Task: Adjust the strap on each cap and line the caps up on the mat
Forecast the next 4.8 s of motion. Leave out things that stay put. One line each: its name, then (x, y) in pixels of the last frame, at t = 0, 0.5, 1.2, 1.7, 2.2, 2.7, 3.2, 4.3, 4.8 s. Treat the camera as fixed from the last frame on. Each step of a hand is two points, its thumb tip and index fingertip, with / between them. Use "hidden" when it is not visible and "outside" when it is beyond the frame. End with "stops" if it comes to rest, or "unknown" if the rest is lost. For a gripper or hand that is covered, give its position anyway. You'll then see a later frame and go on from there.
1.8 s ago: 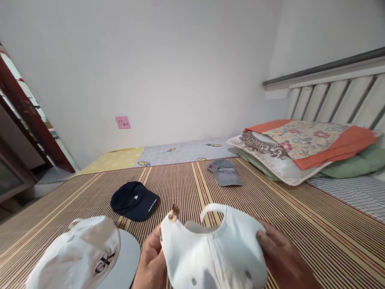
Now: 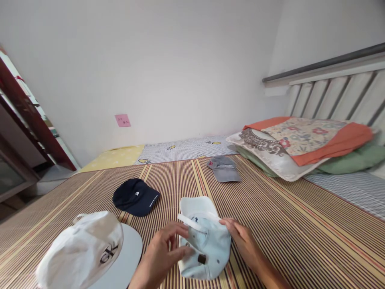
light blue cap: (204, 238) (201, 234) (205, 240) (205, 241) (205, 240) (204, 251) (203, 255) (205, 246) (204, 247)
left hand: (186, 249)/(188, 242) (192, 260)/(200, 254) (191, 228)/(187, 235) (191, 228)/(188, 235) (192, 229)/(189, 235) (192, 231)/(189, 236) (192, 233)/(194, 232) (191, 234)/(188, 239) (190, 235)/(188, 243)
right hand: (226, 219)/(218, 223) (209, 231)/(202, 232) (212, 206)/(205, 208) (218, 203)/(210, 200) (218, 206)/(210, 205) (170, 204)/(168, 200) (168, 207)/(169, 204) (176, 203)/(179, 202) (196, 232)/(200, 235)

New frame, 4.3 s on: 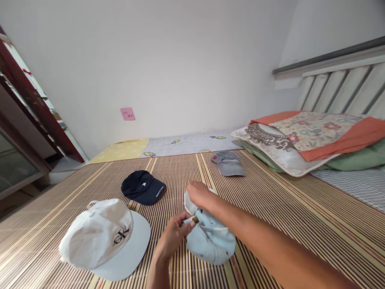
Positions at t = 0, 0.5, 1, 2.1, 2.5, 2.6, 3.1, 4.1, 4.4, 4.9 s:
light blue cap: (209, 233) (208, 233) (209, 233) (212, 224) stops
left hand: (197, 220)/(194, 226) (196, 222)/(194, 229) (196, 223)/(194, 229) (205, 226)/(206, 234) (206, 227)/(206, 235) (205, 227)/(205, 235) (207, 226)/(205, 237) (207, 226)/(205, 234) stops
right hand: (182, 193)/(184, 193) (200, 220)/(205, 223) (200, 229)/(199, 227) (214, 224)/(214, 229) (212, 226)/(214, 231) (213, 226)/(214, 232) (213, 227)/(213, 232) (214, 223)/(214, 227) stops

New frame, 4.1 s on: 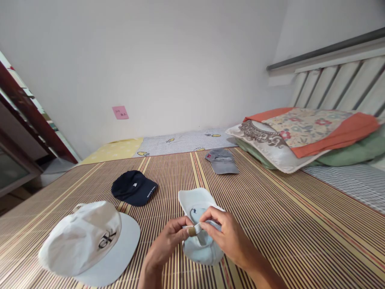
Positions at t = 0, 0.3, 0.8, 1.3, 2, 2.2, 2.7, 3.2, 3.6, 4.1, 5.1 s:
left hand: (194, 227)/(193, 236) (192, 227)/(191, 237) (194, 228)/(193, 235) (195, 229)/(194, 235) (197, 228)/(193, 237) (196, 229)/(194, 238) (197, 230)/(193, 242) (196, 229)/(192, 243) (195, 226)/(195, 241) (202, 236)/(196, 238) (196, 231)/(196, 238)
right hand: (202, 225)/(202, 228) (201, 226)/(201, 229) (202, 225)/(202, 228) (202, 229)/(200, 232) (202, 231)/(201, 233) (202, 231)/(201, 233) (202, 233)/(202, 234) (200, 234)/(203, 233) (201, 230)/(203, 231) (202, 226)/(203, 227) (203, 230)/(203, 230)

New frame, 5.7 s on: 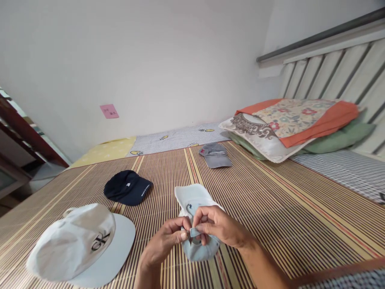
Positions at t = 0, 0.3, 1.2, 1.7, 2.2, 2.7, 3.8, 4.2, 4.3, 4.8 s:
light blue cap: (197, 222) (197, 222) (197, 222) (196, 220) (197, 220) (197, 223) (202, 213) stops
left hand: (187, 234)/(189, 238) (189, 236)/(190, 238) (190, 231)/(188, 234) (190, 229)/(189, 234) (186, 225)/(185, 234) (178, 221)/(180, 229) (192, 210)/(191, 219) (197, 217)/(195, 223) stops
right hand: (195, 229)/(195, 228) (194, 229)/(195, 228) (194, 230)/(193, 228) (192, 223)/(194, 222) (191, 226)/(190, 220) (219, 238)/(210, 218) (207, 220)/(199, 209) (203, 222)/(200, 220) (202, 222)/(201, 220) (205, 215)/(203, 211)

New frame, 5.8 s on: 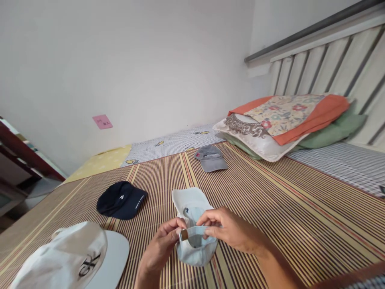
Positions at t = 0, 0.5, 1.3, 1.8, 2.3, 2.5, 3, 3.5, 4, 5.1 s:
left hand: (182, 228)/(184, 235) (186, 233)/(189, 240) (178, 228)/(179, 236) (172, 225)/(171, 231) (176, 228)/(177, 233) (178, 230)/(179, 234) (184, 230)/(185, 239) (184, 229)/(186, 237) (174, 225)/(184, 236) (181, 226)/(181, 234)
right hand: (205, 233)/(195, 228) (206, 233)/(198, 235) (209, 221)/(204, 217) (207, 229)/(202, 233) (209, 226)/(205, 228) (210, 226)/(207, 228) (205, 227)/(202, 230) (205, 229)/(201, 231) (211, 224)/(207, 221) (215, 225)/(207, 227)

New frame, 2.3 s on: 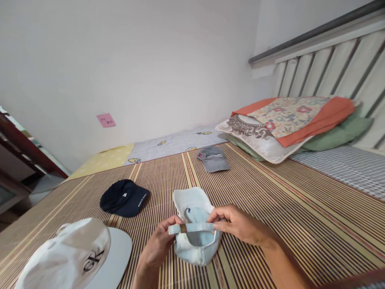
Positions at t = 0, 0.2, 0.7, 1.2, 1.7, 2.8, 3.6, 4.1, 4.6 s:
left hand: (180, 226)/(180, 232) (182, 228)/(182, 232) (188, 229)/(188, 237) (188, 228)/(190, 236) (178, 224)/(188, 235) (184, 225)/(184, 233) (187, 230)/(187, 237) (174, 219)/(187, 232) (183, 246)/(182, 232)
right hand: (212, 226)/(208, 227) (213, 225)/(210, 227) (208, 227)/(205, 230) (208, 228)/(204, 231) (215, 224)/(210, 221) (218, 225)/(210, 226) (212, 229)/(203, 231) (217, 227)/(209, 220) (223, 230)/(211, 224)

